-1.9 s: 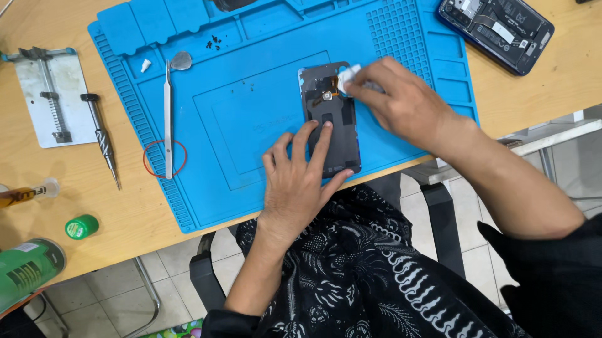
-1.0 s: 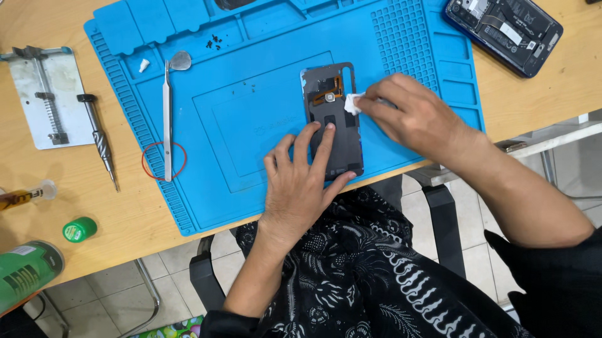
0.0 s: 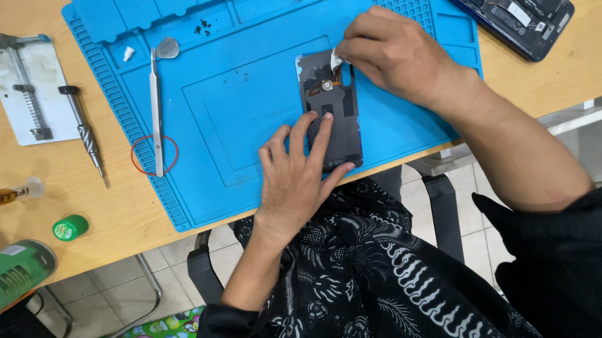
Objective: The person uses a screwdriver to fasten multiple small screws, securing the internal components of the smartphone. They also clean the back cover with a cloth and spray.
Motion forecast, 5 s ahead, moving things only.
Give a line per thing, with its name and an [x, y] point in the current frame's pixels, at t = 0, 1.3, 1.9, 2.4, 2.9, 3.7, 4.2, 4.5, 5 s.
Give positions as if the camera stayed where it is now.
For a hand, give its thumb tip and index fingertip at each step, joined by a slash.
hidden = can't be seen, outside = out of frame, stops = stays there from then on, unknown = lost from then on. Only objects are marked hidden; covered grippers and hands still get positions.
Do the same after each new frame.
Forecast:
dark phone back cover: [330, 111] [329, 112] [329, 115] [329, 111] [332, 112] [333, 115] [317, 100] [332, 97] [312, 75]
white cleaning cloth: [336, 61] [316, 57] [325, 43] [389, 11] [356, 56] [358, 66] [354, 107] [356, 57] [416, 111]
left hand: [356, 169]/[328, 122] [356, 170]/[326, 123] [355, 171]/[326, 124] [346, 137]/[313, 57] [350, 138]/[320, 62] [353, 137]/[322, 69] [343, 119]/[288, 49] [354, 121]/[300, 49] [330, 86]/outside
right hand: [346, 63]/[342, 55] [333, 61]/[327, 55] [332, 42]/[335, 36] [400, 6]/[395, 1] [365, 62]/[366, 54] [365, 71]/[367, 69] [359, 111]/[359, 112] [361, 73]/[365, 76] [430, 110]/[426, 98]

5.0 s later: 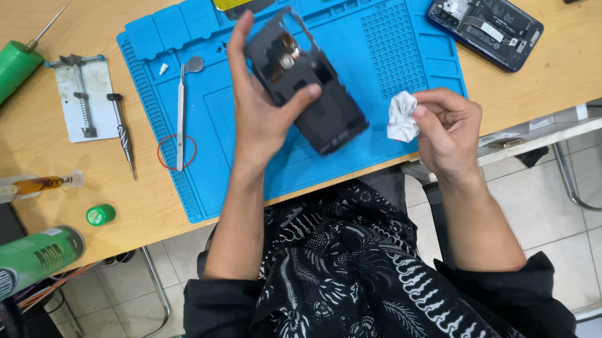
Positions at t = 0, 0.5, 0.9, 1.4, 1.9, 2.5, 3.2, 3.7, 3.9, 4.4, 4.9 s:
dark phone back cover: [306, 81] outside [328, 33] stops
white cleaning cloth: [403, 116] [437, 105] [411, 114] [245, 172] [241, 190] [279, 189] [285, 180] [286, 185] [282, 192] [278, 204] [294, 221]
opened blue smartphone: [485, 28] [485, 28] [485, 28] [481, 18] [325, 131] stops
left hand: [320, 89]/[250, 22] outside [402, 95]/[401, 69] [243, 161]/[239, 162] [247, 184]/[236, 158] [271, 201]/[274, 172] [272, 205]/[262, 183] [281, 199]/[264, 179] [276, 201]/[274, 194] [273, 224]/[273, 219] [284, 233]/[275, 218]
right hand: [414, 114]/[412, 105] [449, 108]/[443, 99] [434, 107]/[416, 110] [472, 52]/outside [331, 166]/[314, 115] [298, 173]/[295, 170] [306, 167]/[305, 166] [304, 197]/[300, 135] [298, 199]/[295, 140] [300, 222]/[295, 180] [296, 219]/[289, 212]

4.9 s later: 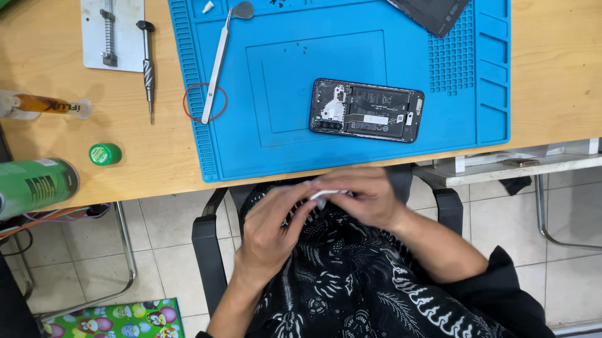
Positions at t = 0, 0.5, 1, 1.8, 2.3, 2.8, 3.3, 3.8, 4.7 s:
white cleaning cloth: [326, 195] [340, 116] [350, 118] [340, 110] [313, 182] [219, 133] [226, 125] [327, 125] [368, 127]
opened blue smartphone: [367, 111] [367, 111] [367, 111] [367, 111] [367, 111] [367, 108] [395, 117] [383, 110] [421, 97]
left hand: [315, 205]/[311, 188] [277, 160]/[273, 148] [270, 162]/[277, 150] [266, 161]/[276, 150] [308, 191]/[314, 177] [209, 130]/[211, 127] [220, 123]/[221, 117] [326, 136]/[325, 110] [356, 150]/[368, 123]
right hand: [324, 194]/[319, 186] [344, 136]/[345, 134] [358, 138]/[351, 134] [353, 129]/[338, 123] [349, 186]/[349, 168] [364, 137]/[364, 84] [413, 154]/[367, 98] [373, 127]/[403, 92] [408, 112]/[440, 76]

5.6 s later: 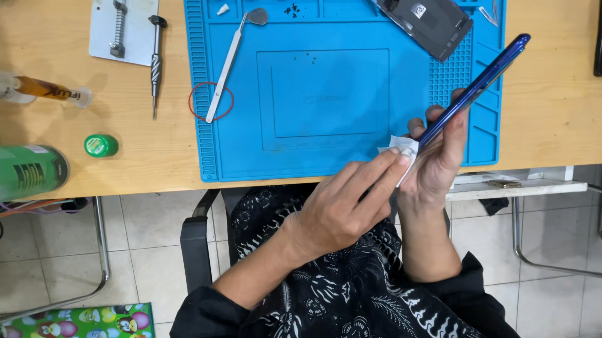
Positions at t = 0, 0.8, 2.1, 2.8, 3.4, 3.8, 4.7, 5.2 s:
white cleaning cloth: [401, 154] [350, 130] [405, 119] [291, 113] [257, 124] [214, 132] [220, 133] [214, 136]
opened blue smartphone: [466, 99] [361, 155] [412, 159] [364, 132] [337, 138] stops
left hand: [383, 190]/[408, 164] [340, 159]/[352, 126] [398, 168]/[411, 137] [321, 170]/[307, 108] [271, 148]/[249, 93] [223, 153]/[215, 124] [245, 153]/[223, 124] [134, 185]/[113, 176]
right hand: [465, 120]/[458, 103] [349, 180]/[357, 156] [449, 190]/[461, 178] [423, 133]/[422, 111] [405, 133]/[405, 115] [428, 127]/[429, 114] [410, 140]/[415, 151] [408, 137]/[413, 148]

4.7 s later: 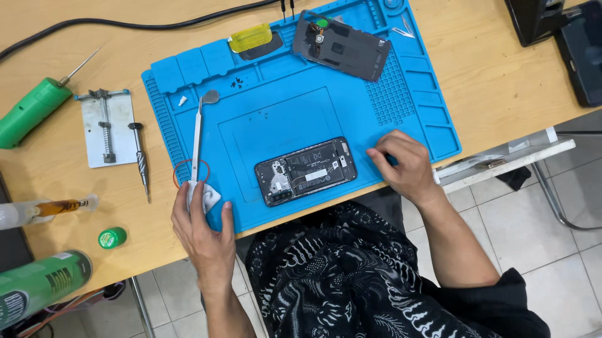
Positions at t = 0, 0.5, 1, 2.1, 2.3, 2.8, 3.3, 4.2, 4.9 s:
white cleaning cloth: [204, 196] [200, 201] [200, 201] [200, 201] [198, 202] [133, 242] [133, 242] [160, 216] [154, 218]
left hand: [227, 209]/[202, 190] [131, 266]/[113, 263] outside [158, 249]/[139, 243] [201, 219]/[187, 212] [139, 246]/[105, 249] outside [153, 221]/[149, 217] [138, 229]/[121, 222]
right hand: [369, 155]/[378, 163] [366, 153]/[375, 161] [371, 153]/[380, 161] [376, 144]/[381, 151] [377, 146]/[382, 152] [376, 143]/[382, 153] [377, 141]/[382, 151] [370, 150]/[372, 158] [372, 149]/[377, 161]

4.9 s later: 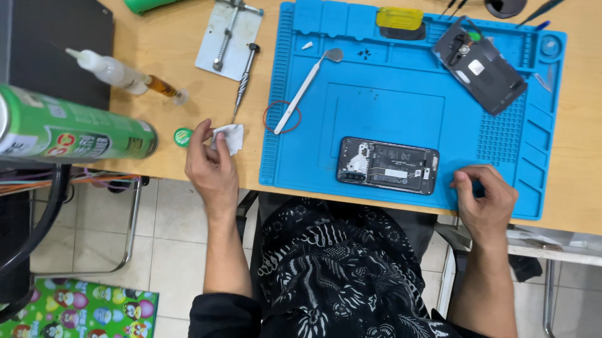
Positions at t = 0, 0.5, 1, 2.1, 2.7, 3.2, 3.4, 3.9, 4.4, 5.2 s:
dark phone back cover: [479, 67] [479, 67] [479, 67] [479, 67] [479, 67] [479, 67] [482, 60] [432, 111] [433, 107] [417, 104]
left hand: [217, 141]/[208, 126] [209, 149]/[196, 136] [103, 193]/[75, 191] [64, 114]/outside [138, 175]/[96, 175] [275, 147]/[266, 131] [271, 145]/[263, 131] [353, 126]/[357, 86] [374, 113]/[396, 98] [361, 117]/[378, 94]
right hand: [461, 175]/[457, 189] [460, 173]/[459, 182] [561, 198]/[552, 189] unknown

